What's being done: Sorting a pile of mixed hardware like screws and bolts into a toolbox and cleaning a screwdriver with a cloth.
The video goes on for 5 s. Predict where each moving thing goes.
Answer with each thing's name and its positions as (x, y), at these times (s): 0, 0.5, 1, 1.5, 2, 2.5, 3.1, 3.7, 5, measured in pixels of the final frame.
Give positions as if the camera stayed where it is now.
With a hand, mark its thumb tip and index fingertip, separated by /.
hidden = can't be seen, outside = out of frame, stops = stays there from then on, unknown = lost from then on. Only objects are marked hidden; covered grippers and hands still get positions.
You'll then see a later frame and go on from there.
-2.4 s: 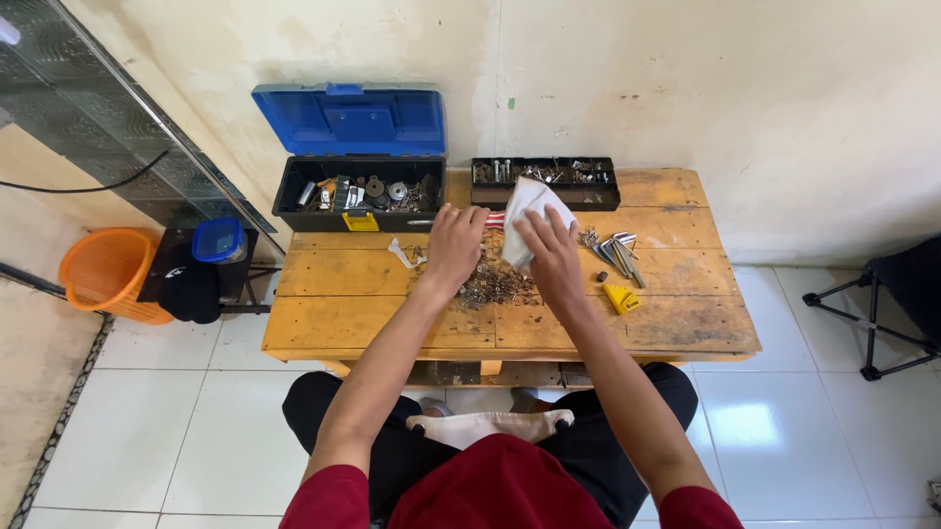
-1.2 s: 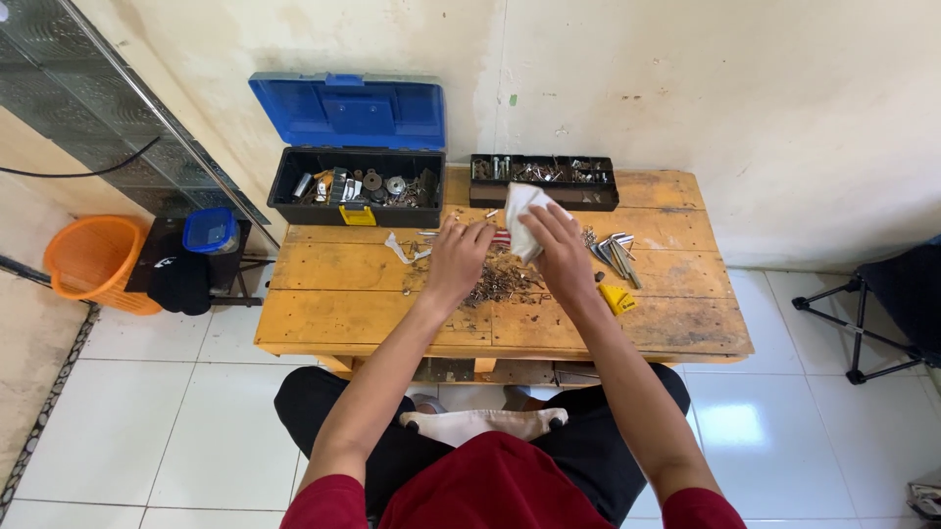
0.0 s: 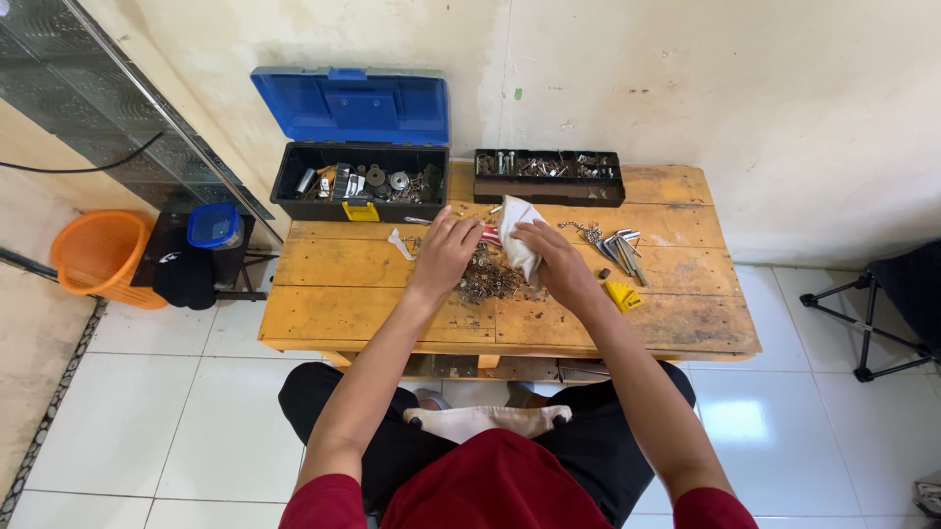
screwdriver with American flag handle: (491, 235) (499, 234) (483, 226) (482, 234) (482, 233) (473, 232) (478, 234) (469, 229) (470, 211)
white cloth: (520, 234) (543, 241) (535, 249) (534, 242) (546, 218) (540, 232) (535, 225) (517, 227) (495, 243)
left hand: (478, 234)/(482, 226) (481, 233)/(487, 226) (470, 234)/(473, 220) (478, 245)/(477, 229) (479, 244)/(481, 228) (466, 241)/(470, 229) (468, 244)/(474, 231) (456, 241)/(462, 228) (474, 234)/(469, 214)
right hand: (529, 251)/(511, 235) (550, 237)/(554, 217) (543, 252)/(540, 229) (545, 234)/(535, 226) (570, 216)/(560, 205) (569, 225)/(560, 220) (542, 225)/(538, 205) (527, 255)/(508, 234) (498, 256)/(490, 239)

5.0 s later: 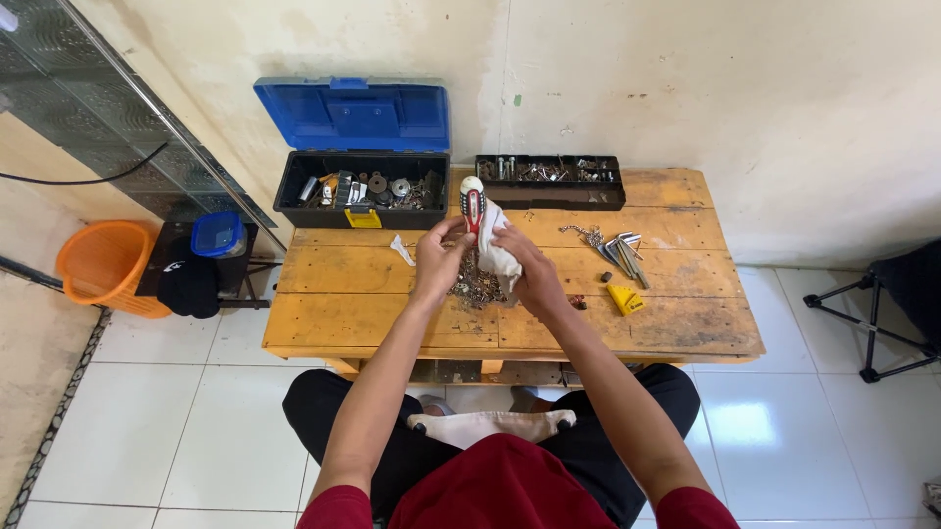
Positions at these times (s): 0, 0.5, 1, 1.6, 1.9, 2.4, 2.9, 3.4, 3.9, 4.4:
screwdriver with American flag handle: (472, 216) (478, 217) (474, 223) (457, 219) (454, 217) (458, 219) (476, 214) (474, 225) (530, 185) (540, 190)
white cloth: (497, 247) (501, 256) (510, 231) (507, 248) (500, 249) (520, 241) (506, 250) (527, 278) (553, 297) (558, 278)
left hand: (476, 239)/(470, 219) (482, 237)/(473, 217) (479, 241)/(474, 223) (463, 234)/(456, 215) (462, 235)/(455, 218) (464, 233)/(458, 215) (480, 232)/(475, 217) (473, 239)/(471, 225) (517, 191)/(521, 184) (521, 193)/(522, 191)
right hand: (500, 260)/(492, 243) (501, 254)/(498, 235) (510, 234)/(510, 214) (512, 262)/(507, 237) (501, 265)/(490, 249) (524, 248)/(515, 226) (499, 258)/(499, 233) (532, 282)/(523, 260) (556, 299)/(550, 280) (561, 294)/(557, 275)

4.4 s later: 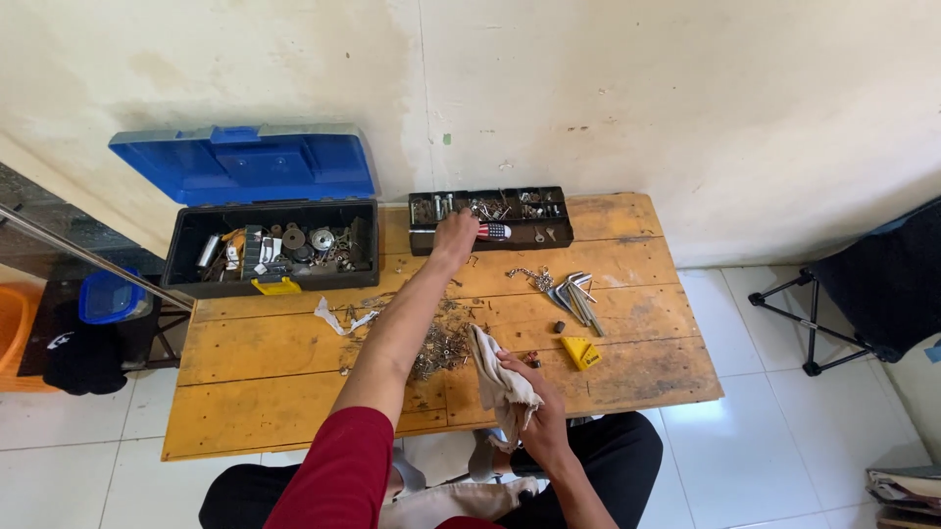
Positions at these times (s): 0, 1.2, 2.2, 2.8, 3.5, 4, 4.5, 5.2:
white cloth: (501, 382) (499, 378) (485, 295) (493, 299) stops
left hand: (461, 238)/(463, 236) (457, 235)/(458, 250) (319, 376)/(319, 362) (397, 333)/(399, 321) (540, 300)/(552, 298) (568, 287)/(574, 289) (574, 279)/(579, 281) (531, 280)/(533, 279)
right hand: (508, 386)/(502, 363) (503, 379)/(498, 357) (478, 314)/(451, 293) (532, 326)/(535, 297) (600, 362)/(599, 364) (612, 343)/(620, 336) (592, 354)/(606, 341) (602, 328)/(609, 318)

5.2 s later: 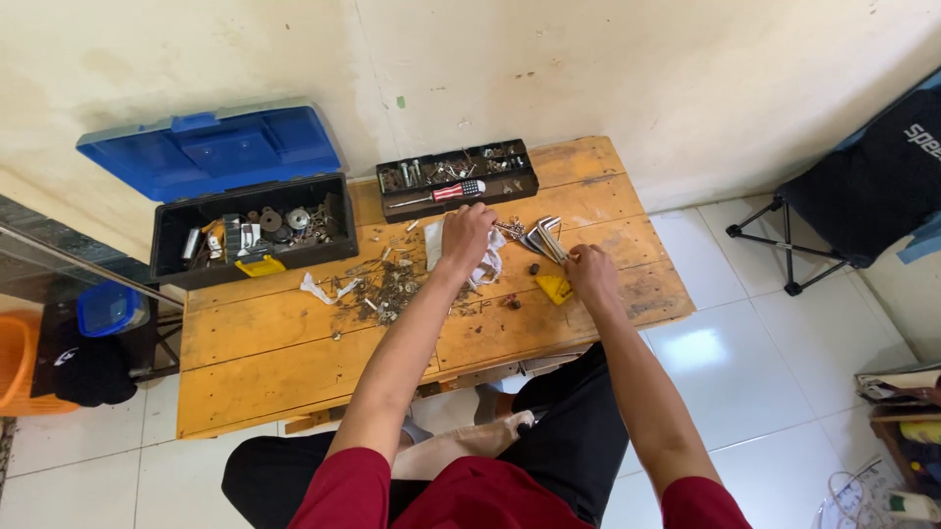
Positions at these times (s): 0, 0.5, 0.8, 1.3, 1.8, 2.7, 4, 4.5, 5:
yellow hex key holder: (554, 288) (554, 288) (554, 288) (554, 288) (553, 290) (537, 260) (449, 262) stops
large silver hex key: (551, 242) (550, 245) (556, 243) (563, 245) (580, 231) (589, 223) (497, 217) (468, 209) (452, 207)
left hand: (491, 229)/(492, 228) (501, 231)/(505, 226) (505, 239)/(512, 235) (517, 250)/(519, 243) (547, 296)/(541, 275) (538, 286)/(541, 247) (454, 277)/(444, 254) (452, 279)/(447, 257) (442, 275)/(435, 253)
right hand: (565, 265)/(570, 255) (562, 270)/(567, 263) (571, 266)/(576, 264) (577, 264)/(578, 260) (591, 254)/(595, 250) (593, 252)/(596, 247) (495, 217)/(488, 209) (463, 207)/(461, 196) (443, 209)/(441, 200)

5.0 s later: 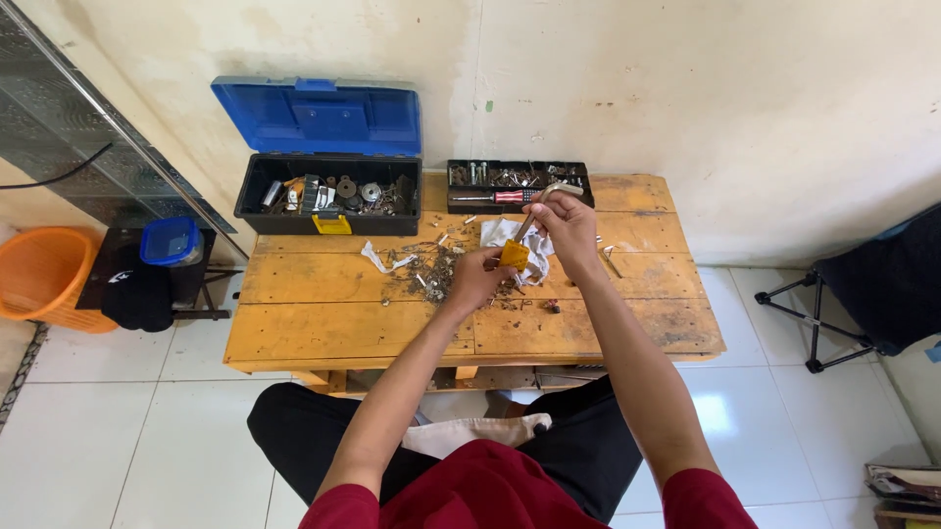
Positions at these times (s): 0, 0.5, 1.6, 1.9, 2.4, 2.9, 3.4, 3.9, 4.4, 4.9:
yellow hex key holder: (515, 256) (493, 251) (478, 265) (482, 268) (484, 271) (486, 272) (480, 270) (482, 272) stops
large silver hex key: (537, 207) (530, 211) (519, 241) (519, 241) (519, 243) (519, 245) (515, 242) (514, 242) (506, 242) (505, 252)
left hand: (511, 268)/(507, 248) (500, 264)/(490, 248) (474, 266)/(466, 254) (477, 267)/(471, 256) (478, 267)/(474, 258) (482, 265)/(478, 256) (473, 263)/(469, 256) (477, 266)/(471, 260) (484, 264)/(479, 256) (488, 275)/(482, 264)
right hand: (533, 205)/(532, 197) (529, 203)/(528, 195) (542, 227)/(541, 236) (539, 226)/(540, 236) (534, 229)/(537, 239) (520, 236)/(525, 247) (542, 230)/(535, 240) (537, 229)/(532, 236) (515, 234)/(512, 243) (516, 239)/(509, 246)

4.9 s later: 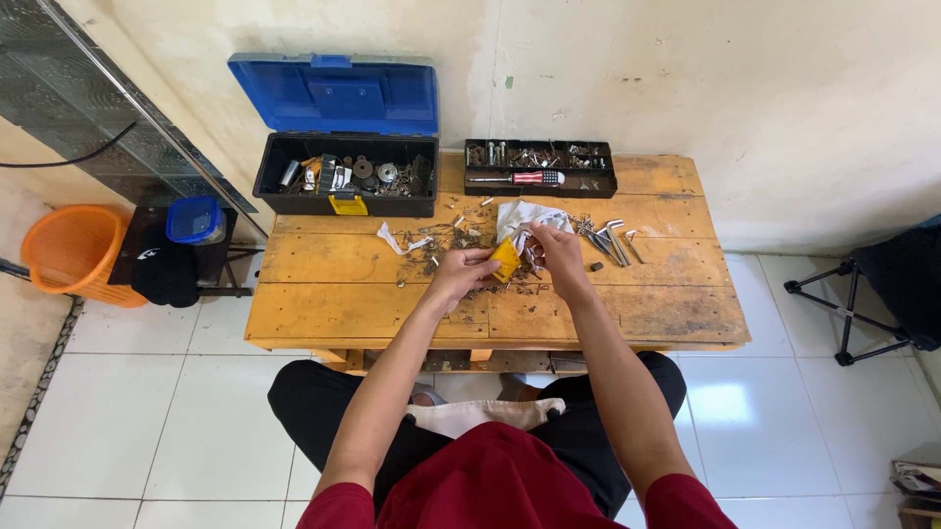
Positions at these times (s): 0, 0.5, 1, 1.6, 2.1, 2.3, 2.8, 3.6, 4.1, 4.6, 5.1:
right hand: (533, 225)/(525, 232) (538, 231)/(532, 226) (533, 234)/(530, 226) (528, 237)/(524, 230) (529, 235)/(524, 227) (527, 234)/(521, 227) (530, 226)/(537, 228) (528, 230)/(528, 230) (544, 216)/(545, 218) (532, 216)/(531, 217) (531, 217)/(530, 214)

